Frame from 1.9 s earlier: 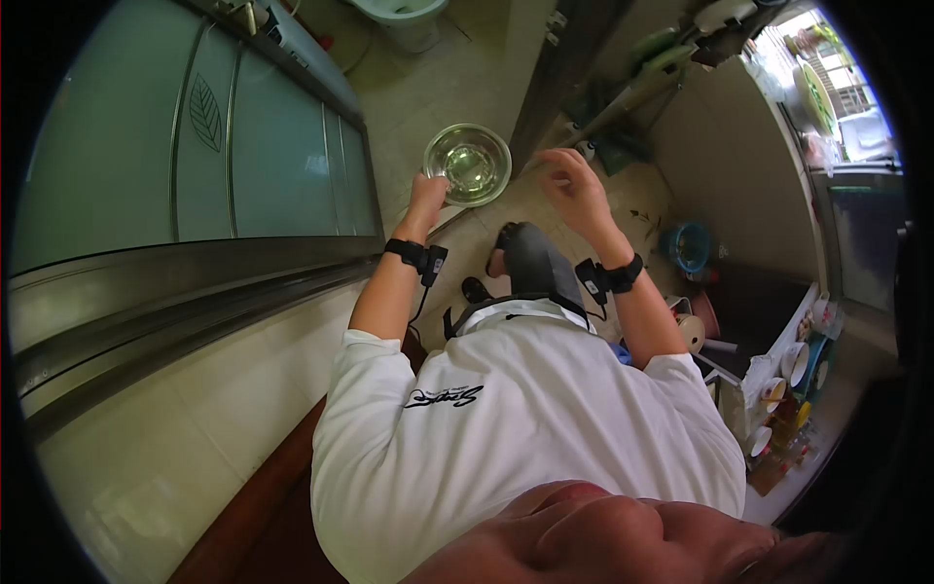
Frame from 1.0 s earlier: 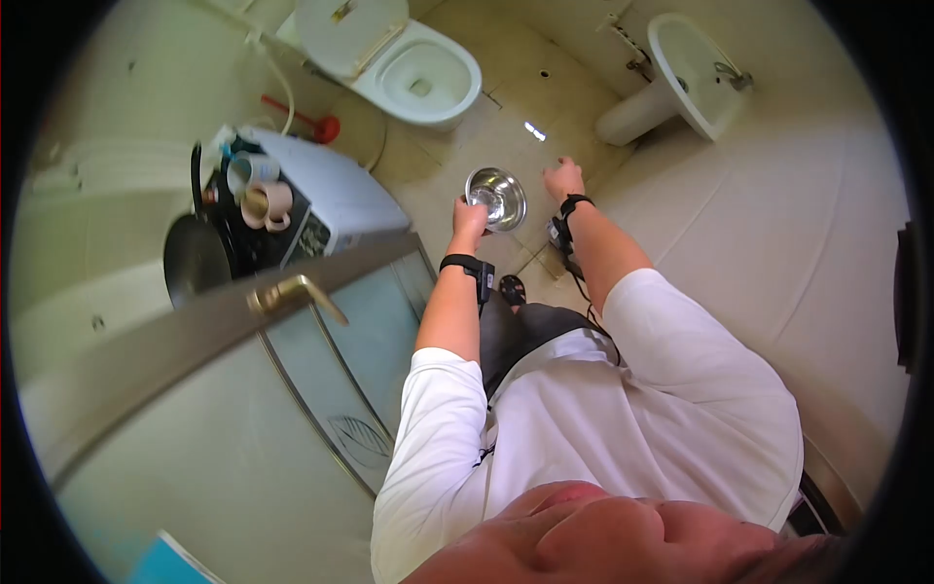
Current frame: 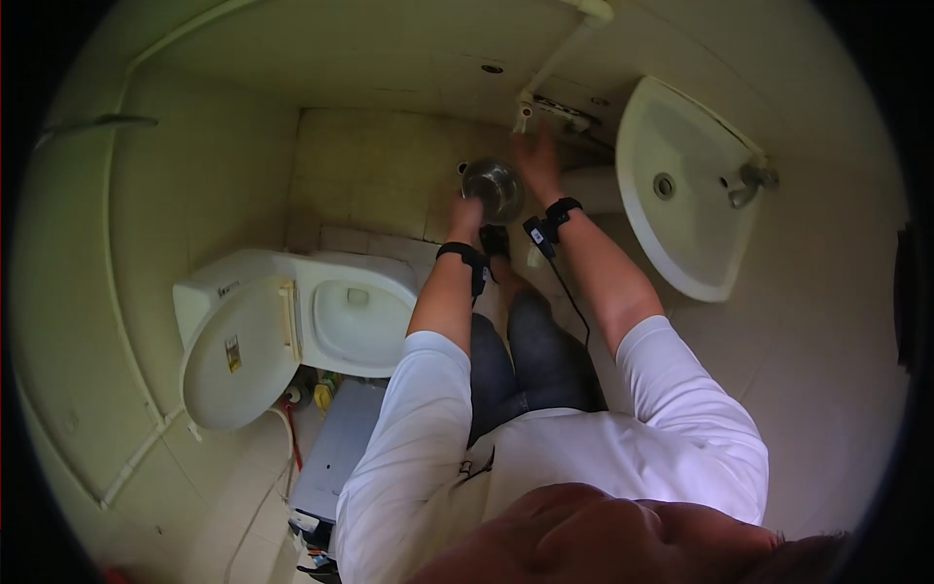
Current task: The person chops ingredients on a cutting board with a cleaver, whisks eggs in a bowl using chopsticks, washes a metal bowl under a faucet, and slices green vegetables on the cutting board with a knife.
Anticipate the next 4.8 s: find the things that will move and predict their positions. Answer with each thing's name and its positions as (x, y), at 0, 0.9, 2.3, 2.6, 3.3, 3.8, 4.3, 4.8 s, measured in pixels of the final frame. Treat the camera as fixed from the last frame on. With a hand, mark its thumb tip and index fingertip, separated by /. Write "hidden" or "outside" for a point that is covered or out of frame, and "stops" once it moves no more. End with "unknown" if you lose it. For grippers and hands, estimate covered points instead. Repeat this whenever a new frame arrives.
stainless steel bowl: (492, 191) (528, 169) (506, 175) (511, 171) (505, 166) (481, 166) (518, 232) (604, 472)
left hand: (476, 200)/(471, 188) (509, 150)/(505, 141) (503, 154)/(506, 155) (512, 190)/(518, 174) (491, 166)/(490, 153) (465, 172)/(459, 147) (468, 233)/(504, 221) (597, 483)/(620, 504)
right hand: (517, 135)/(542, 119) (535, 170)/(537, 163) (518, 156)/(510, 164) (521, 167)/(521, 168) (517, 144)/(513, 146) (528, 140)/(528, 128) (595, 318)/(586, 335) (584, 481)/(571, 481)

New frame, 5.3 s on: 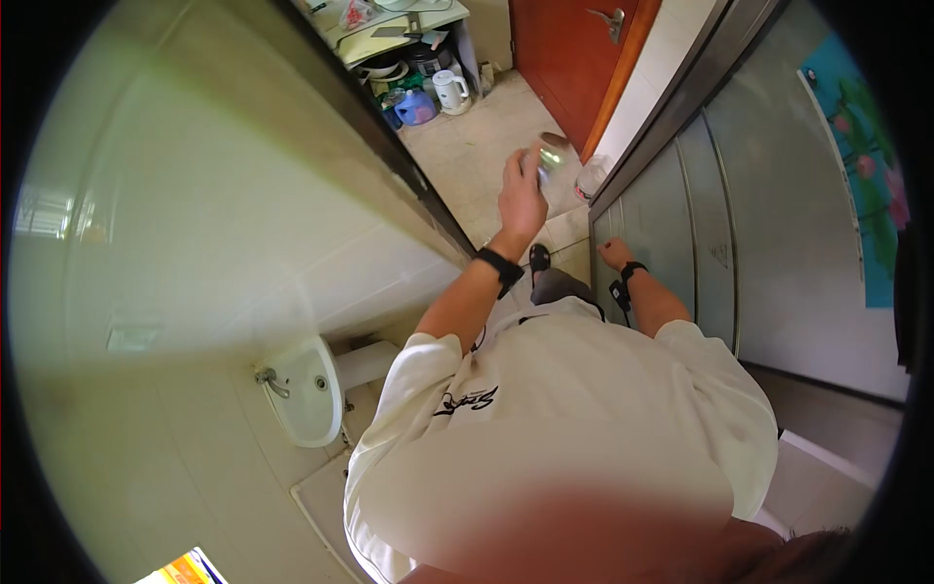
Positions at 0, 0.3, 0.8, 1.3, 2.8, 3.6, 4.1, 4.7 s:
stainless steel bowl: (552, 164) (522, 113) (437, 109) (421, 100) (335, 38) hidden hidden hidden
cream colander of leafy greens: hidden hidden (171, 265) (171, 265) (171, 265) (163, 277) (139, 291) (132, 296)
bunch of green vegetable stems: hidden hidden hidden hidden hidden hidden (163, 261) (176, 287)
left hand: (529, 182)/(535, 142) (521, 109)/(506, 88) (439, 98)/(428, 101) (409, 91)/(410, 97) (202, 200)/(199, 215) (171, 285)/(176, 287) (142, 302)/(151, 305) (140, 305)/(145, 303)
right hand: (595, 242)/(603, 246) (590, 196)/(595, 201) (573, 138)/(580, 145) (492, 72)/(497, 78) (352, 71)/(355, 74) (217, 186)/(216, 187) (173, 249)/(167, 249) (184, 295)/(172, 278)

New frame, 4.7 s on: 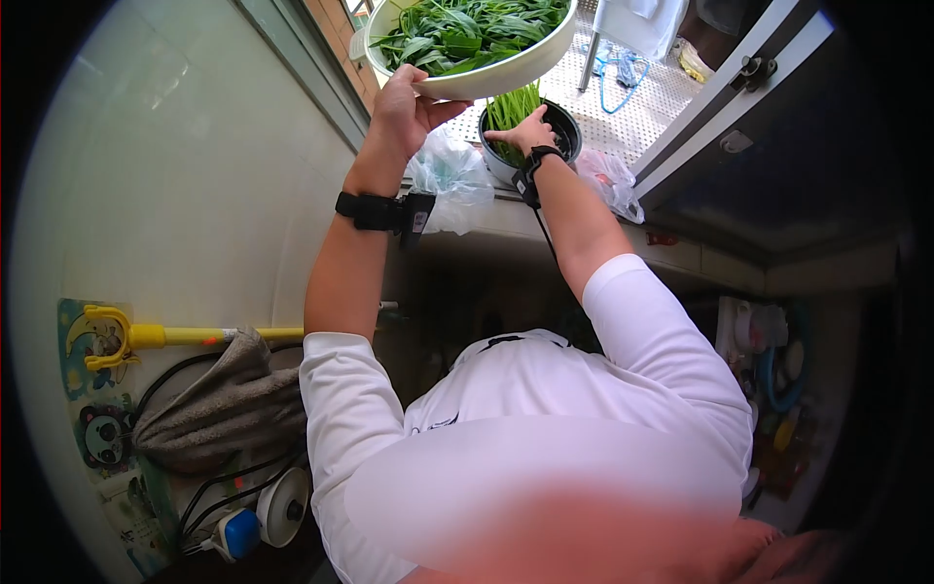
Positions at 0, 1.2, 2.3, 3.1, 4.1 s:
cream colander of leafy greens: (470, 36) (458, 51) (461, 61) (463, 57) (452, 53)
bunch of green vegetable stems: (514, 117) (545, 112) (544, 117) (570, 107) (592, 110)
right hand: (487, 133)/(551, 106) (523, 98)/(539, 95) (537, 113)/(544, 107) (555, 96)/(557, 92) (578, 89)/(575, 94)

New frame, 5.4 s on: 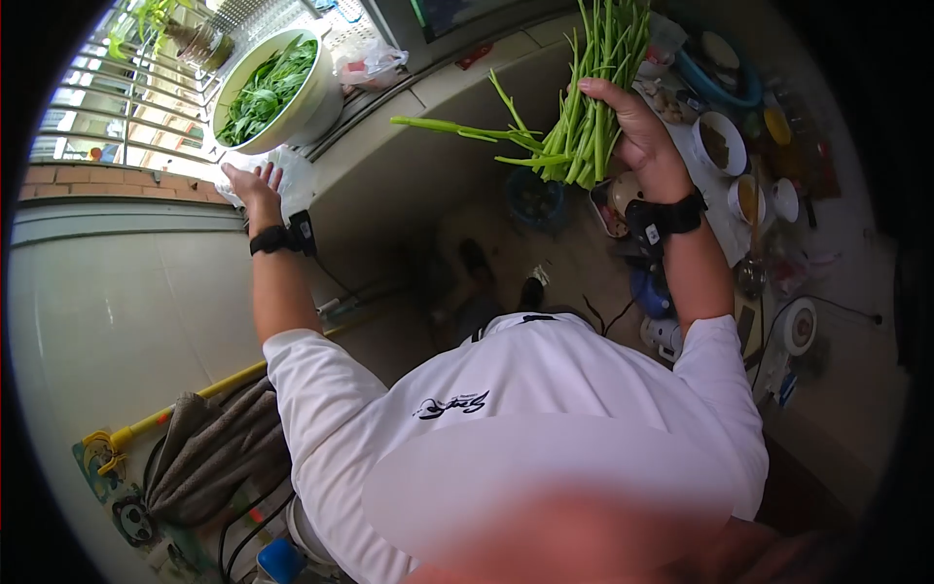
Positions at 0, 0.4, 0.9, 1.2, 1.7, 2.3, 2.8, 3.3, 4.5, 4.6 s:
bunch of green vegetable stems: (598, 96) (673, 214) (739, 345) (744, 350) (724, 322) (721, 316) (740, 315) stops
left hand: (236, 151)/(253, 157) (639, 196)/(647, 198) (733, 371)/(733, 350) (738, 370)/(737, 358) (736, 332)/(734, 329) (736, 315)/(729, 310) (749, 315)/(738, 314) (746, 341)/(769, 315) (741, 355)/(768, 325) (739, 348)/(766, 316)
right hand: (587, 79)/(573, 82) (669, 207)/(661, 198) (748, 342)/(753, 325) (763, 345)/(753, 329) (746, 357)/(751, 353) (741, 368)/(750, 359) (752, 369)/(758, 359) (750, 367)/(755, 358) (747, 376)/(753, 369) (746, 376)/(752, 368)

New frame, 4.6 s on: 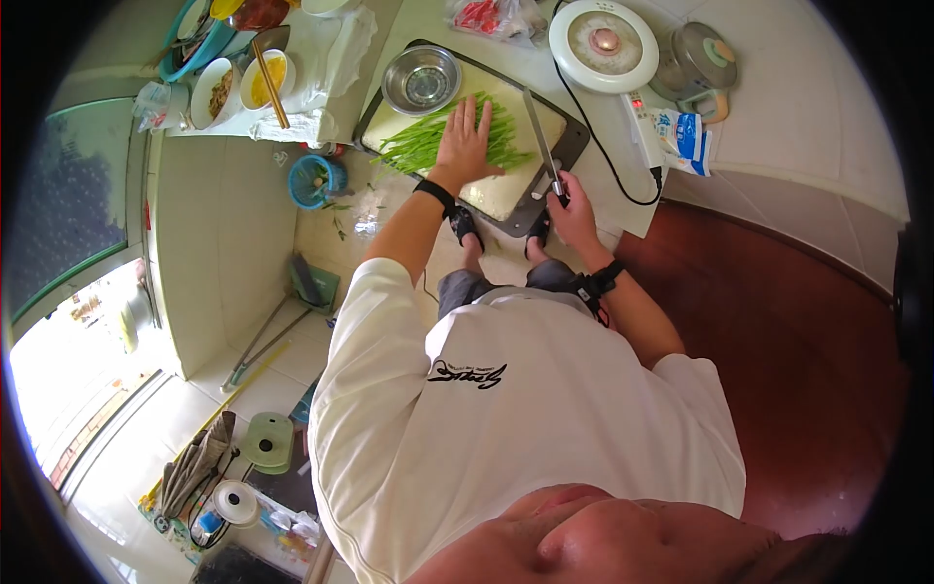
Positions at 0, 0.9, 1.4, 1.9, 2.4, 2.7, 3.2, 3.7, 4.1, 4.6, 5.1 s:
bunch of green vegetable stems: (451, 140) (442, 149) (442, 148) (447, 150) (448, 160) stops
cleaver with black handle: (543, 140) (520, 133) (527, 133) (516, 139) (507, 138) (507, 144) (502, 144) (506, 138) (498, 130) (500, 137) (502, 140)
left hand: (503, 168)/(489, 98) (496, 158)/(475, 106) (465, 180)/(468, 116) (499, 156)/(469, 106) (492, 157)/(467, 121) stops
right hand: (551, 190)/(557, 171) (527, 180)/(529, 161) (537, 179)/(541, 159) (526, 180)/(527, 159) (532, 186)/(532, 163) (535, 190)/(535, 168) (529, 194)/(533, 175) (526, 178)/(533, 170) (517, 168)/(525, 158) (526, 177)/(533, 171) (523, 180)/(530, 171)

